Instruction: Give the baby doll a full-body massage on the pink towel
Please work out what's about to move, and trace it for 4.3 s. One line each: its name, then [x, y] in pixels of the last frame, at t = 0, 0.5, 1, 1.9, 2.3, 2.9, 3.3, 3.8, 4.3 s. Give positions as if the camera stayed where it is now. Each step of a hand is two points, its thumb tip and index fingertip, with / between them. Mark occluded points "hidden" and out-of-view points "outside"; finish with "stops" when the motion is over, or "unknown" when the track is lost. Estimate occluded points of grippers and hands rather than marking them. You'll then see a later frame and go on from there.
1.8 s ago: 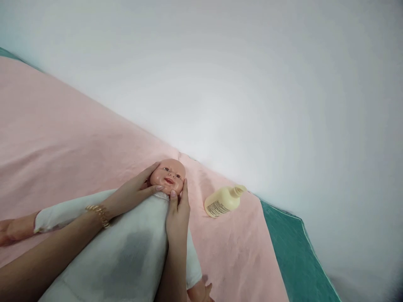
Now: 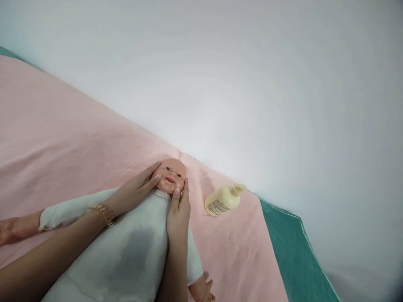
left hand: [161, 172]/[162, 161] [167, 184]/[160, 162] [161, 177]/[160, 161] [166, 184]/[160, 162] [164, 179]/[159, 161] [166, 180]/[161, 161] [167, 186]/[161, 161] [162, 178]/[160, 160] [160, 174]/[156, 158]
right hand: [179, 186]/[187, 177] [168, 188]/[188, 177] [177, 188]/[187, 178] [170, 189]/[188, 177] [177, 188]/[187, 178] [174, 187]/[188, 177] [171, 189]/[188, 177] [181, 188]/[188, 177] [179, 187]/[187, 177]

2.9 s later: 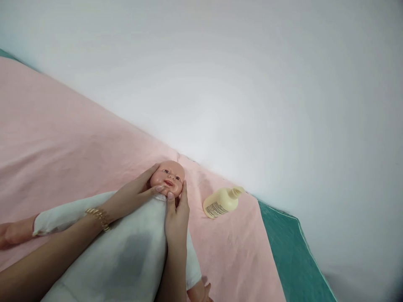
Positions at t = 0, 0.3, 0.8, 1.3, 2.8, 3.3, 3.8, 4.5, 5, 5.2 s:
baby doll in white outfit: [131, 249] [131, 250] [132, 250] [129, 243] [139, 227] [139, 227] [139, 227] [136, 237] [130, 235] [130, 235]
left hand: [164, 182]/[159, 163] [166, 189]/[160, 163] [160, 181]/[158, 162] [158, 177]/[154, 160] [239, 186]/[235, 192] [225, 201]/[229, 191] [170, 277]/[190, 202] [115, 183]/[132, 187] [122, 186]/[134, 194] [127, 194]/[138, 201]
right hand: [172, 190]/[186, 180] [169, 192]/[186, 179] [179, 190]/[186, 179] [178, 190]/[185, 179] [230, 208]/[244, 192] [233, 213]/[233, 189] [190, 231]/[180, 183] [116, 284]/[132, 226] [85, 264]/[119, 207] [102, 270]/[137, 206]

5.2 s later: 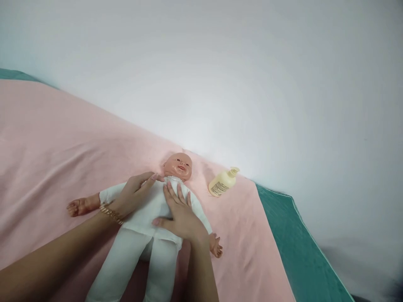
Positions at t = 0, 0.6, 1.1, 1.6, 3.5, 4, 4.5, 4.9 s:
left hand: [158, 174]/[163, 181] [172, 227]/[184, 216] [163, 192]/[167, 178] [151, 181]/[156, 175] [152, 183]/[158, 175] [153, 183]/[158, 175] [157, 184]/[163, 176] [170, 246]/[182, 240]
right hand: [151, 218]/[163, 183] [172, 237]/[183, 187] [167, 229]/[181, 188] [145, 224]/[157, 189] [140, 255]/[151, 200] [153, 214]/[168, 183] [172, 235]/[186, 189] [174, 234]/[186, 190]

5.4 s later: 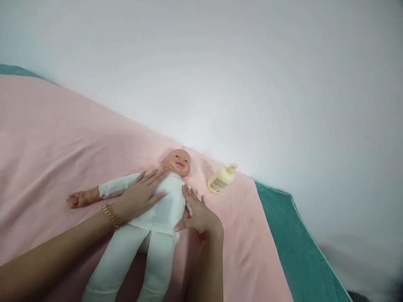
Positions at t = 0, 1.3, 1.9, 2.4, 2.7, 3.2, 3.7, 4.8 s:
baby doll in white outfit: [156, 211] [156, 212] [155, 211] [155, 211] [159, 206] [155, 217] [153, 225] [156, 213]
left hand: [165, 192]/[169, 174] [158, 181]/[162, 173] [125, 193]/[136, 190] [71, 203]/[90, 193] unknown

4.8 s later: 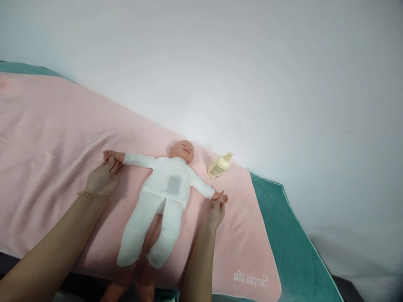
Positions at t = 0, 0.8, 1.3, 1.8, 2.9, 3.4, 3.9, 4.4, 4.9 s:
left hand: [115, 157]/[127, 159] [161, 187]/[169, 185] [163, 187]/[171, 188] [122, 159]/[123, 150] [160, 187]/[168, 183] [162, 188]/[174, 182] [137, 165]/[132, 156] [118, 160]/[118, 152] [155, 180]/[156, 172]
right hand: [220, 196]/[221, 192] [183, 194]/[183, 188] [180, 194]/[177, 190] [216, 193]/[221, 190] [193, 195]/[199, 187] [178, 195]/[177, 189] [215, 193]/[223, 191] [223, 197]/[223, 194] [198, 193]/[205, 188]

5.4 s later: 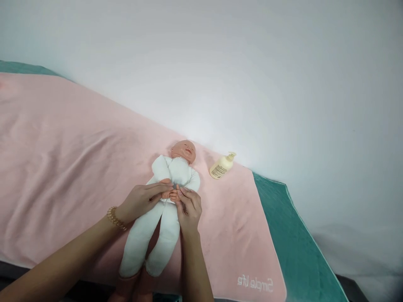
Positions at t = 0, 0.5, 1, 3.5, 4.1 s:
left hand: [161, 192]/[172, 188] [157, 185]/[159, 177] [121, 160]/[119, 161] [118, 159]/[124, 162] [159, 193]/[165, 185]
right hand: [179, 197]/[177, 191] [199, 194]/[206, 188] [224, 198]/[225, 194] [220, 197]/[225, 193] [186, 199]/[187, 190]

